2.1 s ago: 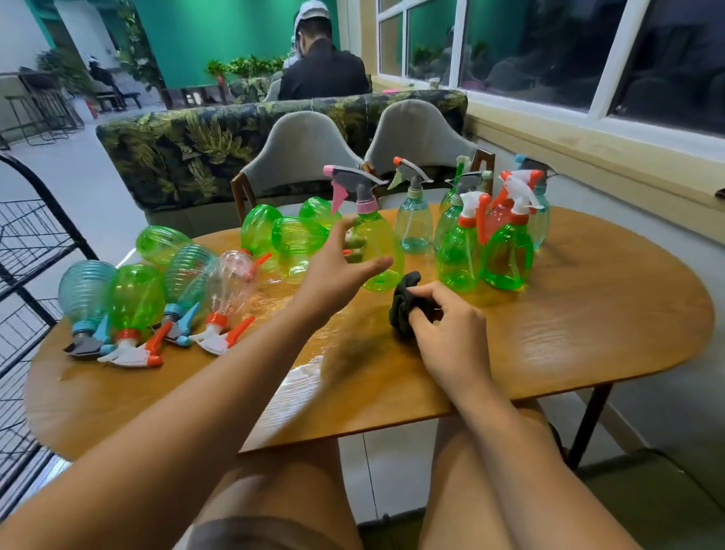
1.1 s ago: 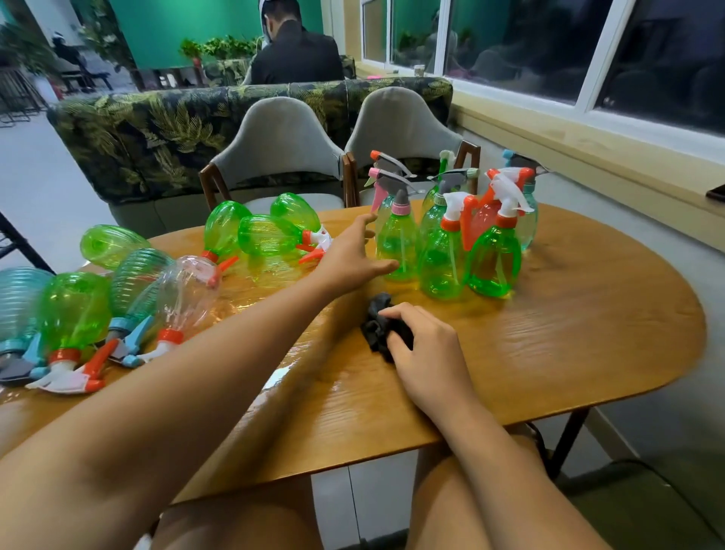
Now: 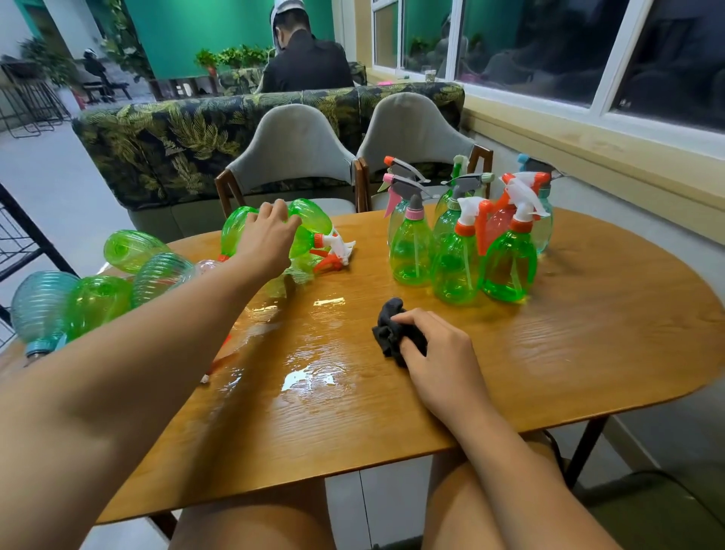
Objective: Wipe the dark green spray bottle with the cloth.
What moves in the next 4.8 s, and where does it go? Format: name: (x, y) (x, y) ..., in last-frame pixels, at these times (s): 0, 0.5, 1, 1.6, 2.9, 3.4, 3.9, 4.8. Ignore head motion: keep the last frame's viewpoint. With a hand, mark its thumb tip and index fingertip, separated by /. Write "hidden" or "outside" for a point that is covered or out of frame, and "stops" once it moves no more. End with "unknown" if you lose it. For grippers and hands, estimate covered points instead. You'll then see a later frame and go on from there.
dark grey cloth: (393, 331) (400, 326) (401, 329) (353, 351) (353, 352) (369, 358) (383, 355) (388, 351)
green spray bottle with white and orange head: (294, 240) (316, 257) (310, 343) (312, 344) (315, 346) (317, 347) (312, 350) (286, 357)
left hand: (285, 259)/(294, 217) (314, 289)/(319, 226) (308, 369)/(314, 302) (327, 352)/(333, 310) (331, 348)/(337, 314) (331, 353)/(337, 317) (302, 337)/(326, 311) (282, 376)/(303, 323)
right hand: (404, 338)/(393, 320) (415, 334)/(407, 314) (410, 334)/(405, 312) (364, 355)/(345, 333) (378, 349)/(358, 333) (397, 350)/(369, 332) (401, 348)/(378, 335) (418, 343)/(394, 322)

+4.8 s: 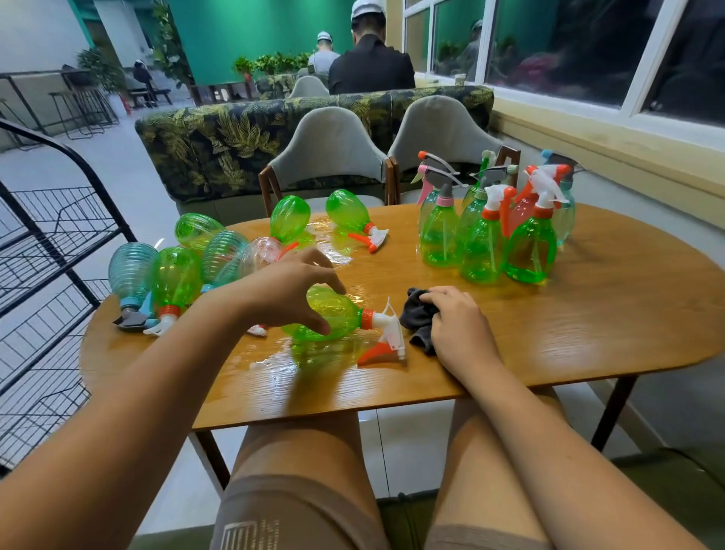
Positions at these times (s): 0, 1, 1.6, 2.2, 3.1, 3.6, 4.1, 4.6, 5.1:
dark grey cloth: (418, 319) (425, 316) (443, 304) (386, 336) (380, 313) (402, 320) (414, 314) (418, 321) (411, 321)
green spray bottle with white and orange head: (333, 315) (344, 308) (351, 319) (351, 317) (348, 316) (355, 320) (355, 320) (347, 303) (359, 305)
left hand: (331, 329)/(348, 288) (358, 335)/(342, 287) (362, 324)/(356, 285) (372, 320)/(363, 290) (372, 322)/(366, 293) (375, 324)/(369, 293) (362, 345)/(366, 286) (362, 327)/(350, 272) (373, 309)/(349, 285)
right hand: (446, 312)/(424, 294) (454, 312)/(433, 293) (473, 296)/(454, 275) (396, 340)/(382, 319) (387, 327)/(378, 306) (426, 324)/(409, 313) (438, 323)/(422, 308) (439, 324)/(422, 308) (429, 324)/(418, 309)

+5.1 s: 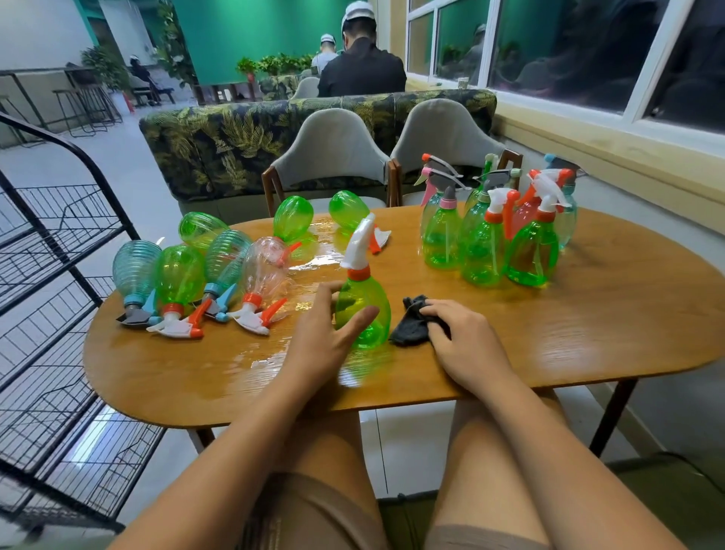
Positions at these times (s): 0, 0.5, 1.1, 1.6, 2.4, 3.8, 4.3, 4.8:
dark grey cloth: (413, 322) (417, 318) (384, 294) (400, 314) (411, 305) (409, 321) (411, 306) (415, 308)
left hand: (376, 309)/(353, 286) (374, 309)/(352, 286) (376, 311)/(354, 281) (375, 312)/(354, 280) (371, 313)/(358, 277) (378, 321)/(363, 274) (380, 321)/(364, 277) (382, 326)/(363, 274)
right hand: (432, 325)/(420, 311) (440, 317)/(422, 292) (393, 284)/(382, 266) (403, 317)/(398, 293) (407, 317)/(399, 288) (405, 324)/(404, 317) (412, 298)/(398, 283) (403, 306)/(396, 292)

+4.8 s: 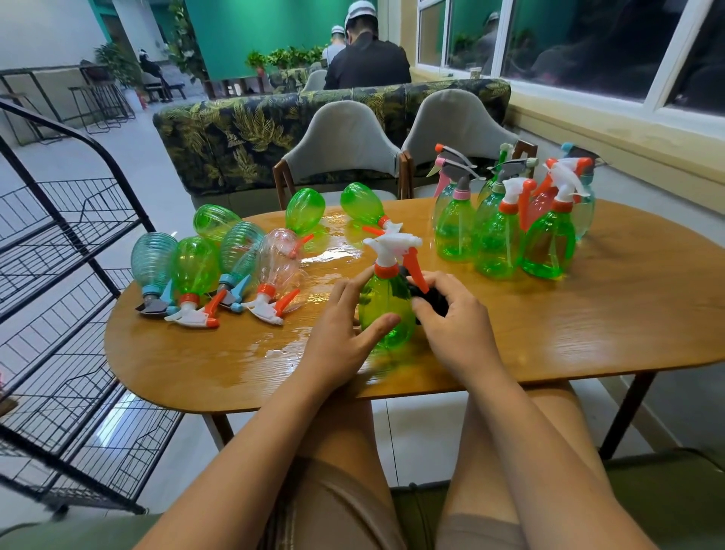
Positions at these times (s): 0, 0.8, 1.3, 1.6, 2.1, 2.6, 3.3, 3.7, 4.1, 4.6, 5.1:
dark grey cloth: (428, 298) (413, 312) (411, 283) (416, 278) (419, 300) (413, 311) (410, 281) (410, 295) (413, 316) (414, 287) (411, 290)
left hand: (395, 316)/(376, 265) (393, 310)/(370, 273) (392, 311)/(372, 265) (394, 313)/(372, 275) (389, 311)/(371, 273) (382, 309)/(368, 269) (395, 315)/(371, 268) (388, 313)/(367, 270) (393, 310)/(367, 270) (394, 313)/(367, 271) (397, 317)/(369, 273)
right hand: (416, 296)/(409, 282) (414, 323)/(405, 316) (411, 294)/(402, 270) (417, 287)/(418, 251) (421, 307)/(414, 291) (415, 324)/(411, 311) (410, 292)/(411, 259) (412, 310)/(406, 273) (410, 324)/(405, 298) (420, 300)/(414, 272) (410, 301)/(409, 268)

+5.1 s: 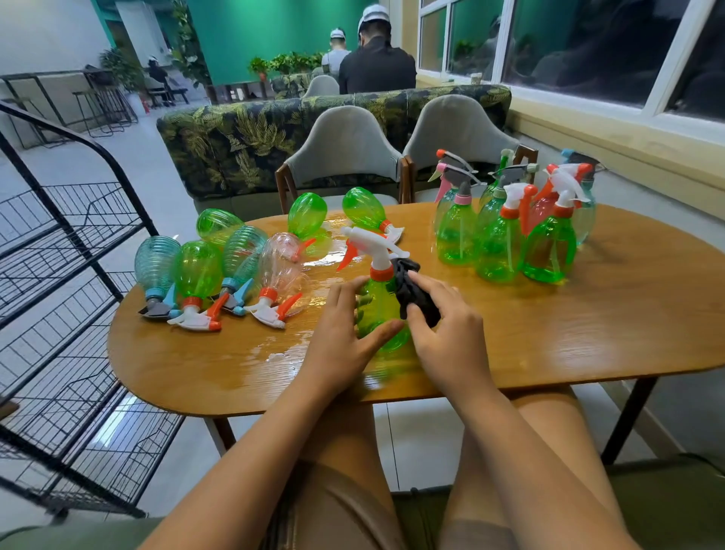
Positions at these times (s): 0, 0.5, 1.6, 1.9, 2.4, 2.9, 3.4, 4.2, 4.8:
dark grey cloth: (413, 294) (415, 316) (419, 313) (419, 317) (418, 307) (436, 313) (428, 297) (435, 292) (440, 288)
green spray bottle with white and orange head: (381, 307) (379, 307) (385, 307) (383, 306) (363, 267) (386, 274) (375, 272) (401, 225) (418, 220)
left hand: (399, 321)/(371, 277) (398, 319)/(369, 278) (394, 322)/(374, 274) (401, 331)/(374, 277) (379, 277)/(341, 250) (402, 281)/(368, 256) (393, 276)/(360, 246) (420, 238)/(385, 208) (434, 235)/(407, 207)
right hand: (412, 305)/(411, 273) (412, 325)/(409, 311) (420, 317)/(412, 302) (408, 329)/(406, 308) (411, 314)/(414, 297) (413, 308)/(414, 293) (429, 302)/(429, 283) (442, 296)/(439, 277) (449, 296)/(445, 276)

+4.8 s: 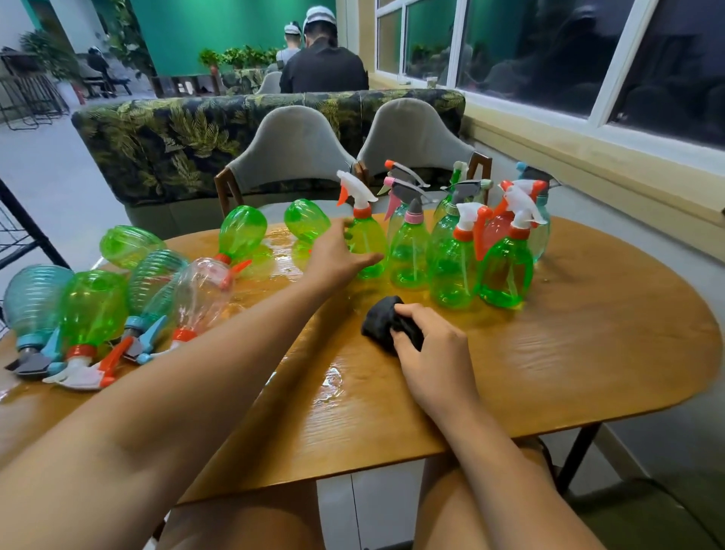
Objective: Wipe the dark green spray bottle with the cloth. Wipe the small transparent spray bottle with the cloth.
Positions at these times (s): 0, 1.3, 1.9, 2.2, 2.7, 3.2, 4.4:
dark grey cloth: (389, 323) (385, 325) (379, 328) (366, 326) (351, 348) (348, 349) (311, 385)
green spray bottle with white and orange head: (308, 222) (305, 225) (299, 247) (304, 297) (300, 323) (311, 325) (309, 327)
left hand: (383, 256)/(354, 223) (340, 267)/(325, 256) (328, 309)/(321, 290) (336, 368)/(330, 336) (322, 368)/(320, 335) (330, 304)/(330, 274) (329, 307)/(323, 278)
right hand: (399, 332)/(393, 310) (393, 337)/(387, 313) (390, 341)/(384, 314) (379, 343)/(377, 314) (352, 362)/(363, 314) (356, 365)/(357, 333) (327, 397)/(314, 379)

